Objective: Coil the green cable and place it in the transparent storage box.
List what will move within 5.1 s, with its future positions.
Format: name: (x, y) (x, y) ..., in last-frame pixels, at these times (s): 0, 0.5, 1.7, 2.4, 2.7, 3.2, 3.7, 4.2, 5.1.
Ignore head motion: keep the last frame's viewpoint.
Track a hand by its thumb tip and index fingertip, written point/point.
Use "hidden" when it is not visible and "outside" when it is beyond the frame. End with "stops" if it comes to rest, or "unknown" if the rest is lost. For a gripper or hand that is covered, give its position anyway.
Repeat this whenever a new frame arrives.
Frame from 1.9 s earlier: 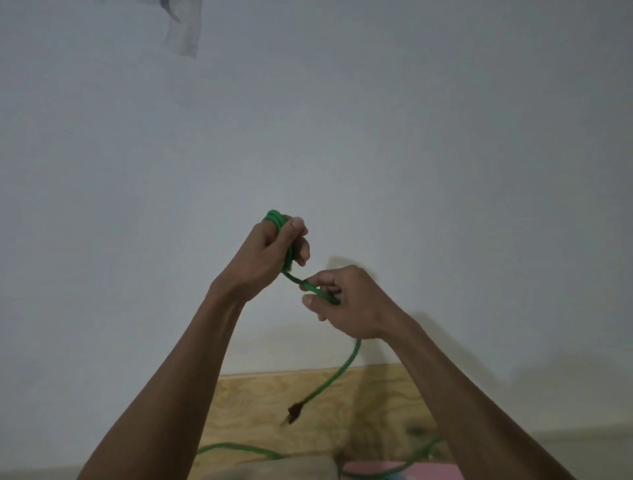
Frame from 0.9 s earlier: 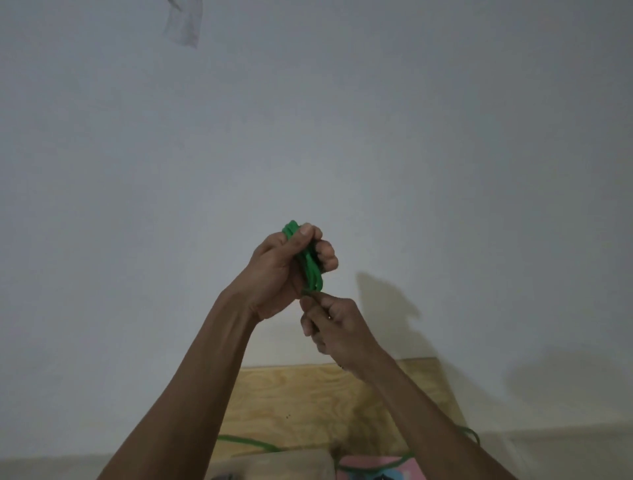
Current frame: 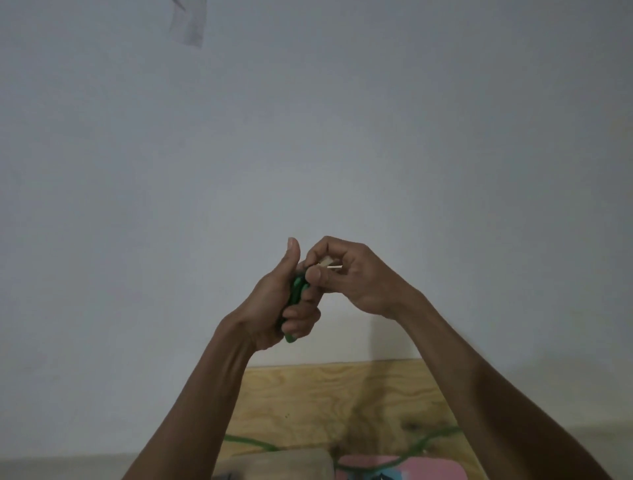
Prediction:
green cable: (296, 295) (315, 298) (299, 298) (299, 292) (308, 286) (309, 280) (296, 301) (277, 338) (260, 462)
left hand: (294, 235)/(304, 295) (288, 241)/(313, 285) (286, 263)/(292, 291) (293, 273)/(300, 279) (293, 275)/(307, 280) (297, 274)/(304, 281) (280, 294)/(292, 304) (263, 319)/(274, 324) (218, 428)/(222, 422)
right hand: (306, 273)/(307, 271) (301, 257)/(309, 259) (288, 293)/(296, 292) (299, 283)/(302, 272) (312, 281)/(310, 271) (312, 279)/(310, 270) (298, 297)/(298, 293) (279, 323)/(280, 319) (263, 445)/(266, 442)

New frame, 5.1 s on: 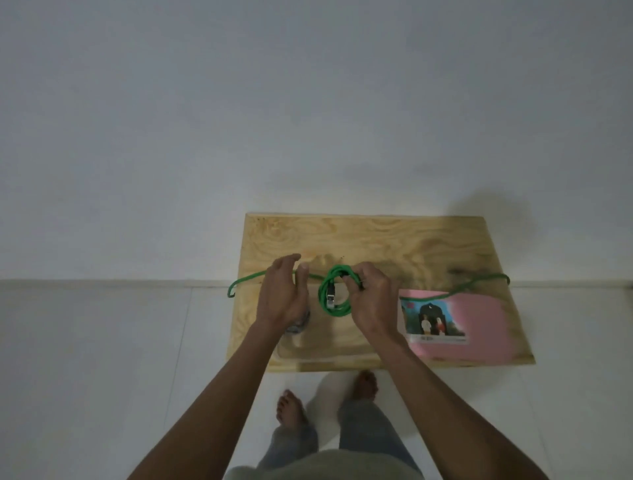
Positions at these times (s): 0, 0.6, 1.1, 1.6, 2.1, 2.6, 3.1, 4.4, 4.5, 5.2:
green cable: (338, 290) (324, 314) (326, 313) (331, 310) stops
green cable: (410, 299) (410, 299) (410, 299) (410, 299) (410, 299) (358, 292) (367, 207) (502, 68) (518, 56) (505, 79)
left hand: (305, 261)/(299, 257) (300, 307)/(286, 285) (300, 308)/(286, 287) (289, 296)/(277, 279) (321, 261)/(320, 256) (315, 276)/(313, 272) (320, 214)/(321, 210) (427, 110)/(410, 147) (432, 113)/(417, 148) (449, 131)/(435, 159)
right hand: (347, 277)/(350, 275) (333, 304)/(338, 297) (331, 310)/(339, 298) (347, 301)/(346, 293) (413, 276)/(404, 272) (402, 294)/(399, 294) (413, 220)/(405, 214) (449, 76)/(443, 84) (468, 59)/(456, 73) (471, 77)/(455, 98)

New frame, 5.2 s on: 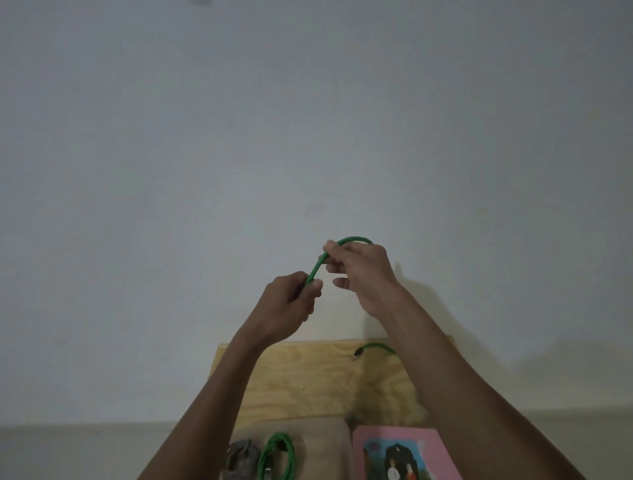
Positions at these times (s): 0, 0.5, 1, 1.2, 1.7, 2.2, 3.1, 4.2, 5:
green cable: (356, 240) (339, 313) (308, 366) (300, 374) (282, 261) (298, 255) (305, 249) (297, 265) (301, 233)
left hand: (319, 279)/(316, 299) (294, 279)/(300, 300) (297, 254)/(319, 263) (303, 253)/(317, 259) (283, 221)/(300, 223) (287, 226)/(319, 274) (300, 217)/(324, 271) (307, 230)/(314, 270) (306, 198)/(316, 222)
right hand: (325, 242)/(322, 255) (288, 235)/(289, 246) (291, 261)/(276, 251) (293, 255)/(284, 273) (287, 276)/(283, 286) (303, 240)/(306, 230) (308, 242)/(307, 228) (309, 262)/(302, 256) (305, 283)/(293, 288)

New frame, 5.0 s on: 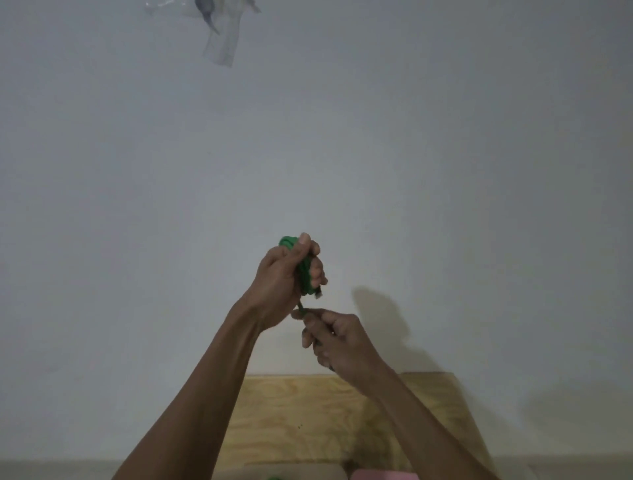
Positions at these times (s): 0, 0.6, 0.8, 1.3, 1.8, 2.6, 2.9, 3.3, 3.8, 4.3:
green cable: (304, 269) (308, 299) (306, 294) (312, 300) (288, 285) (304, 289) (305, 290) (299, 298) (298, 311) (296, 320)
left hand: (309, 235)/(318, 258) (311, 256)/(321, 312) (305, 250)/(312, 312) (296, 245)/(309, 295) (260, 247)/(274, 287) (301, 259)/(309, 277) (308, 271)/(313, 274) (305, 281)/(309, 281) (305, 289)/(308, 296) (301, 297)/(298, 310)
right hand: (306, 317)/(294, 321) (316, 274)/(318, 272) (312, 269)/(311, 279) (309, 257)/(311, 268) (297, 279)/(291, 267) (306, 278)/(313, 270) (311, 278)/(310, 262) (301, 291)/(308, 292) (321, 315)/(305, 306) (305, 319)/(301, 305)

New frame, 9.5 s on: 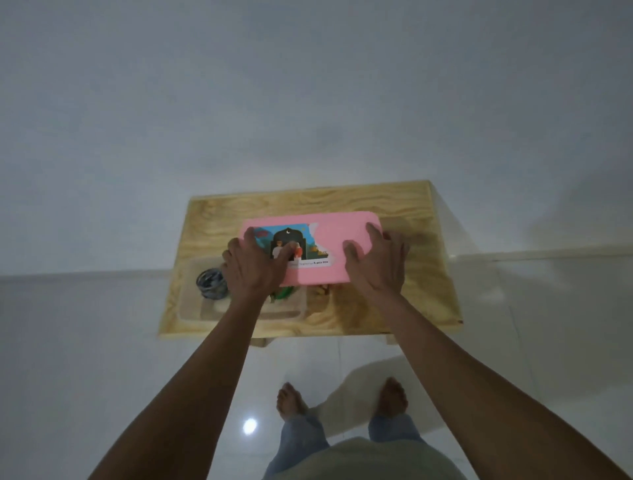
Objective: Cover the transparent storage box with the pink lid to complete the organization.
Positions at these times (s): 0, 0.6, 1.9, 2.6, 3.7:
pink lid with picture sticker: (312, 248) (243, 281) (248, 288) (254, 234) (262, 199)
transparent storage box: (237, 292) (237, 292) (244, 327) hidden hidden
left hand: (291, 244)/(257, 235) (224, 282)/(200, 267) (223, 292)/(201, 272) (230, 235)/(210, 227) (234, 200)/(221, 187)
right hand: (345, 244)/(367, 226) (264, 281)/(291, 262) (263, 292)/(283, 269) (270, 235)/(294, 223) (279, 199)/(299, 181)

